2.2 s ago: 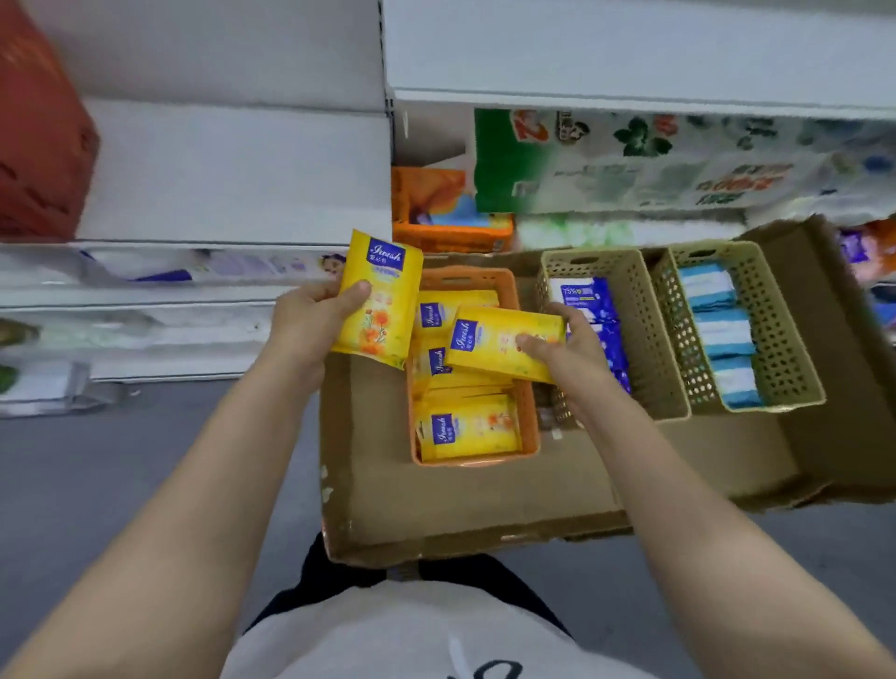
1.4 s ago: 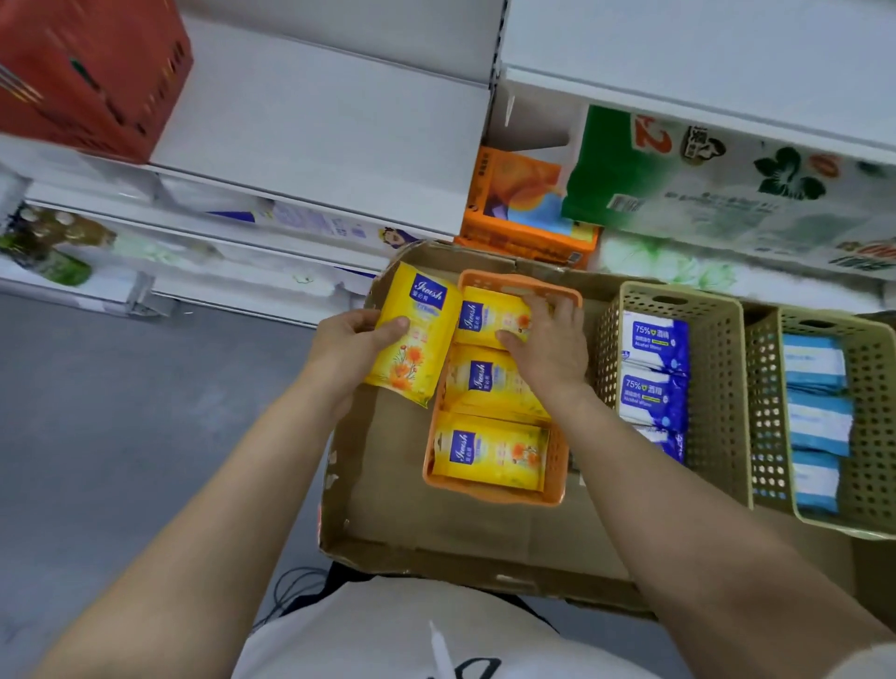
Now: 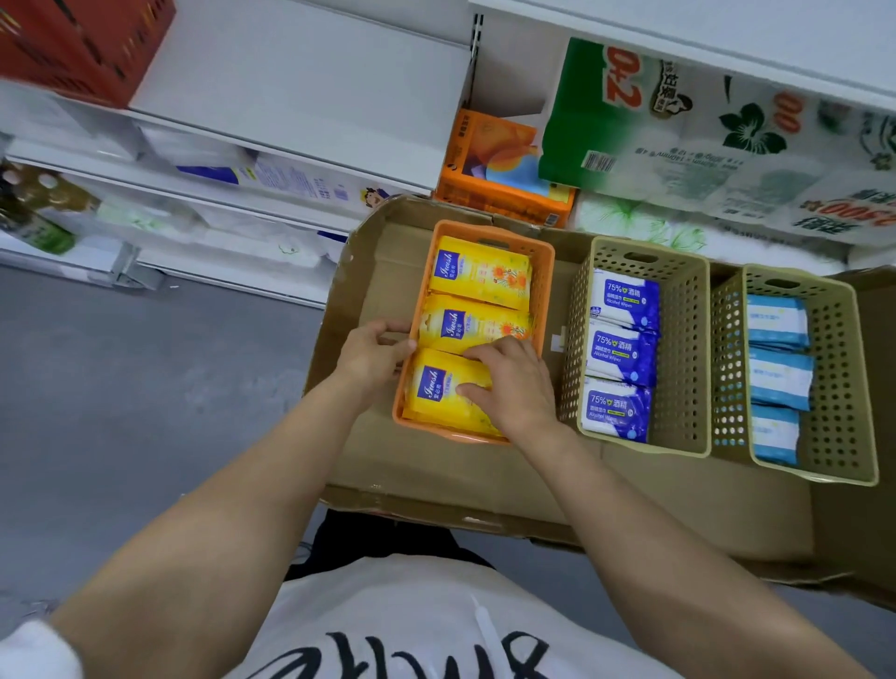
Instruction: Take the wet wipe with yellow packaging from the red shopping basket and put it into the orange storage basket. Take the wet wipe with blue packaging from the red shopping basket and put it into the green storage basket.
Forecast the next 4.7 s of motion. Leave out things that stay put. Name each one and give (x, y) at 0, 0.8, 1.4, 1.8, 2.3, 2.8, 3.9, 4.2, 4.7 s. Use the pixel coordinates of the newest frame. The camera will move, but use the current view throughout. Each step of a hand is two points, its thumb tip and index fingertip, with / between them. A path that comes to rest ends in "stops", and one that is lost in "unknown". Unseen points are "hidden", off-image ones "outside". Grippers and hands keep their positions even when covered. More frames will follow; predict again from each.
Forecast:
light blue wet wipe pack: hidden hidden hidden hidden outside (67, 17) outside outside outside
left hand: (415, 339)/(413, 331) (411, 335)/(408, 329) (41, 152)/(44, 104) outside outside outside outside outside outside
right hand: (459, 384)/(466, 350) (454, 374)/(469, 349) (253, 117)/(276, 58) outside outside (24, 14)/outside outside outside outside

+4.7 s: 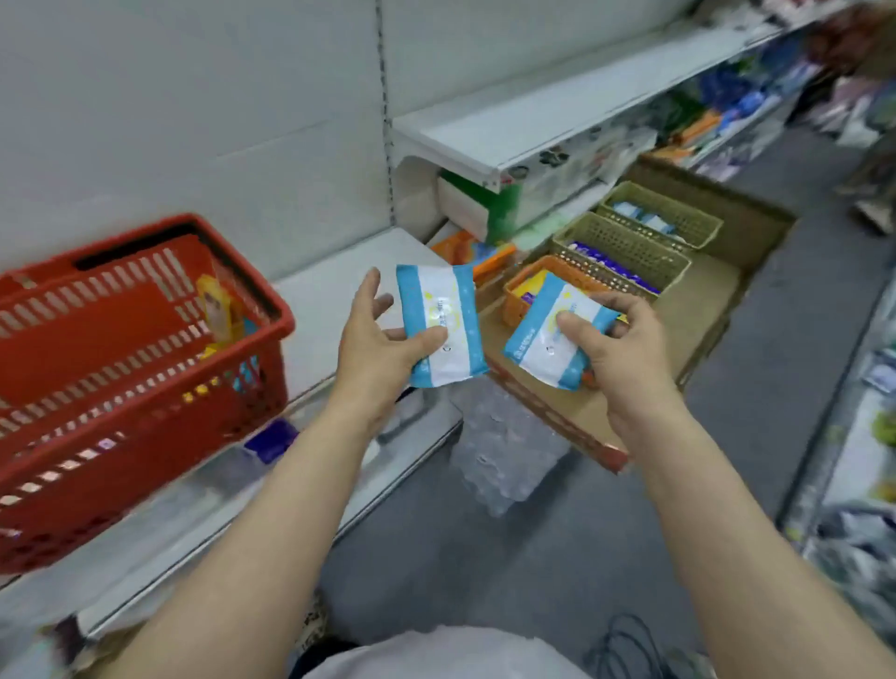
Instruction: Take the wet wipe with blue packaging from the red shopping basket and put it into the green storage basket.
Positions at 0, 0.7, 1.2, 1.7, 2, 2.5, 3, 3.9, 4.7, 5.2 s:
light blue wet wipe pack: (560, 332) (844, 323) (856, 262) (782, 214) (731, 192) (648, 193) (615, 215) (629, 205) stops
light blue wet wipe pack: (441, 325) (772, 292) (813, 220) (786, 189) (730, 177) (673, 179) (678, 192) (697, 216) (711, 206) (711, 206)
left hand: (441, 335)/(379, 272) (736, 294)/(711, 276) (776, 243)/(760, 226) (744, 212)/(726, 206) (686, 193)/(682, 194) (656, 207)/(635, 212) (661, 219)/(643, 226) (650, 232)/(626, 225) (651, 218)/(626, 230) (700, 175)/(679, 173)
right hand: (558, 315)/(591, 298) (864, 317)/(879, 317) (863, 255)/(881, 241) (794, 208)/(789, 202) (739, 189)/(734, 182) (646, 183)/(643, 177) (623, 210)/(610, 204) (673, 240)/(654, 240) (669, 225)/(654, 225) (695, 132)/(674, 125)

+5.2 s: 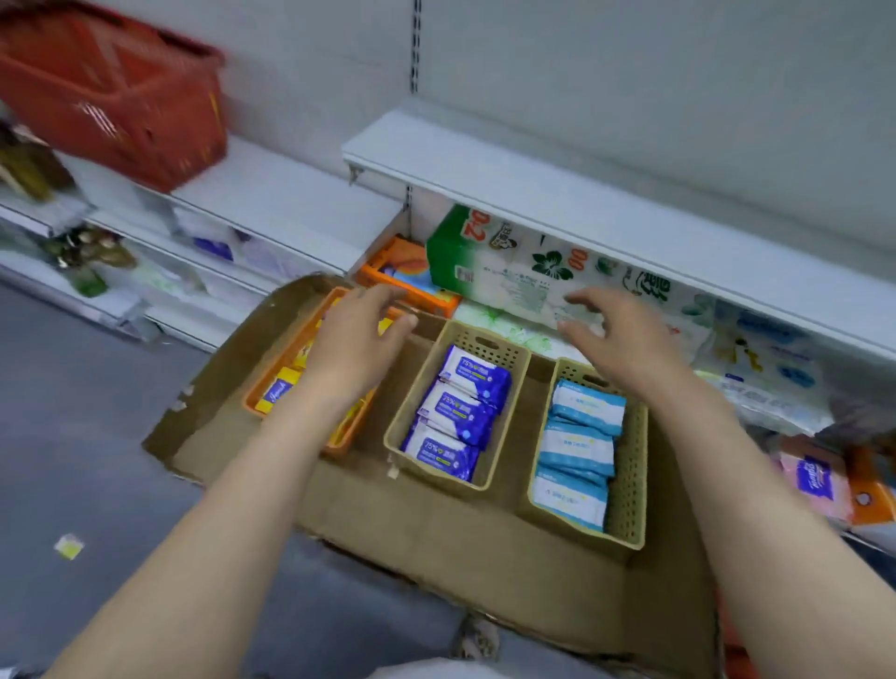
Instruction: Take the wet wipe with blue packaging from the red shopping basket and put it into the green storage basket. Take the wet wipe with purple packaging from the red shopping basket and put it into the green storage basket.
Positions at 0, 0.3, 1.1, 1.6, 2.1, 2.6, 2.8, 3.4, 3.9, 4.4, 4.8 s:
purple and white wet wipe pack: hidden hidden hidden hidden (50, 102) (59, 104) (69, 110) outside (61, 11) outside outside
purple and white wet wipe pack: hidden hidden hidden hidden (74, 106) (102, 125) (112, 97) (52, 7) (51, 32) (25, 19) (30, 8)
left hand: (411, 320)/(405, 297) (118, 343)/(120, 305) outside outside/(6, 24) (85, 84)/(107, 87) (94, 102)/(112, 105) (82, 114)/(102, 117) outside/(74, 14) (68, 28)/(84, 34) (42, 2)/(75, 24) (39, 11)/(56, 20)
right hand: (559, 321)/(566, 296) (314, 337)/(328, 295) outside (38, 48)/(59, 37) (88, 94)/(120, 104) (116, 120)/(129, 127) (133, 103)/(132, 101) (95, 10)/(84, 18) (74, 29)/(99, 32) (57, 10)/(77, 30) (72, 8)/(119, 27)

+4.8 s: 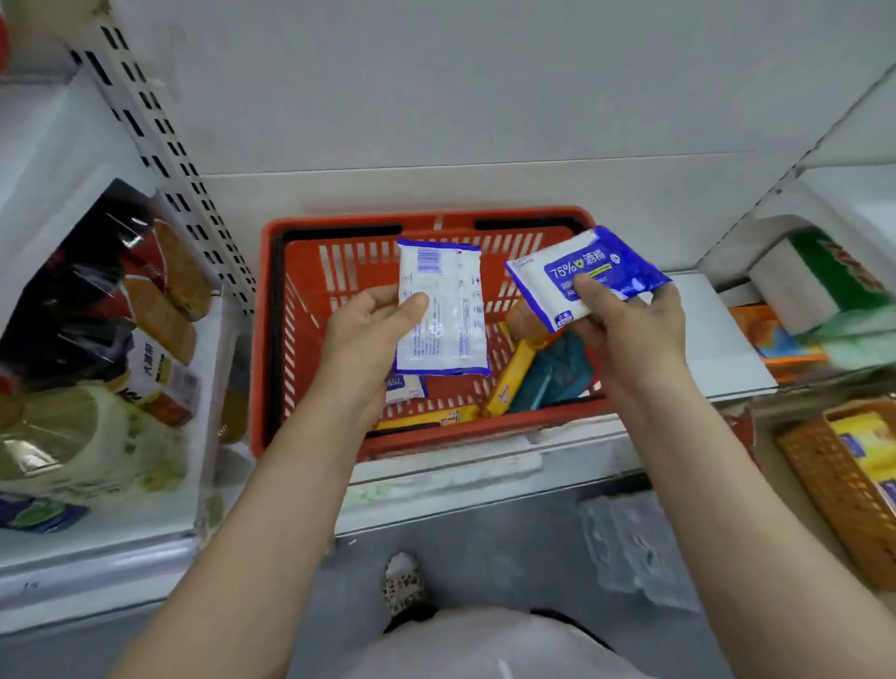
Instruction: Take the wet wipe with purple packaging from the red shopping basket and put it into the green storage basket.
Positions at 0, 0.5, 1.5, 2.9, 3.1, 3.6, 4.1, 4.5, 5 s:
purple and white wet wipe pack: (587, 276) outside outside outside outside stops
purple and white wet wipe pack: (441, 308) outside outside outside outside outside outside outside outside
left hand: (423, 298)/(413, 292) outside/(885, 493) outside outside outside outside outside stops
right hand: (576, 280)/(613, 267) outside outside outside outside outside outside outside outside

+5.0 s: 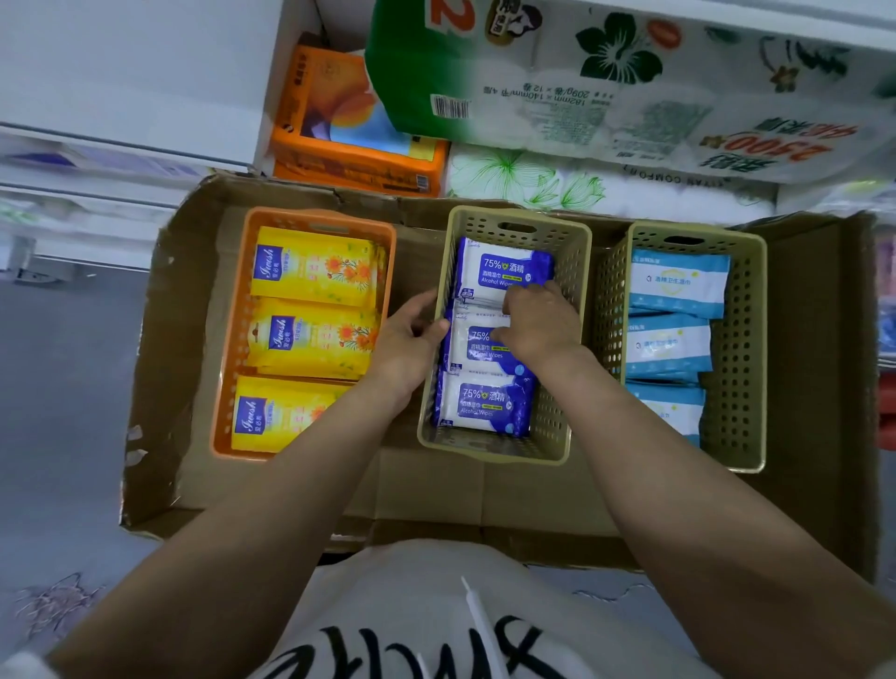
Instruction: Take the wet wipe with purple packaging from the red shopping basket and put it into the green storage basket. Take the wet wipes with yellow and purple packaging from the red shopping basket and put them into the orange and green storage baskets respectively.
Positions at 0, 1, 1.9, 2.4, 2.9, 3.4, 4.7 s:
left hand: (443, 317)/(438, 286) (443, 314)/(430, 288) outside outside outside outside outside
right hand: (494, 327)/(508, 302) (500, 304)/(515, 295) outside outside outside outside outside

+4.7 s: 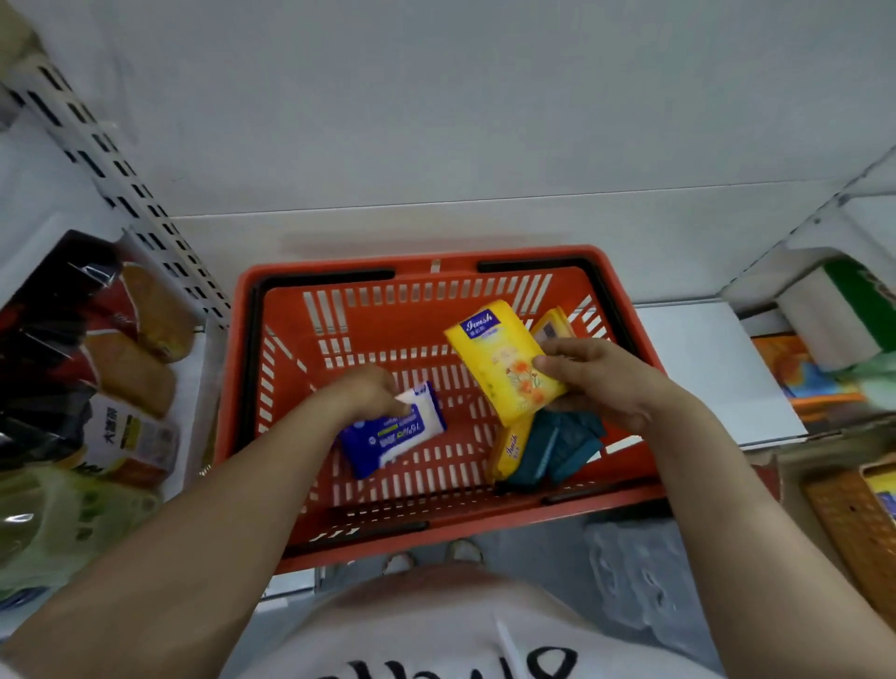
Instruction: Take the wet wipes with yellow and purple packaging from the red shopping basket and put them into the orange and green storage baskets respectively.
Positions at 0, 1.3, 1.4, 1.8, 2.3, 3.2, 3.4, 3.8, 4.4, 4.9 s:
yellow wet wipe pack: (504, 360) outside outside outside outside (866, 490) (869, 489) (857, 483) stops
purple and white wet wipe pack: (393, 428) outside outside outside outside outside outside outside outside outside
left hand: (410, 410)/(394, 406) outside outside outside outside outside outside outside outside outside
right hand: (533, 361)/(525, 355) outside outside outside outside outside/(887, 466) outside/(893, 461) outside outside outside

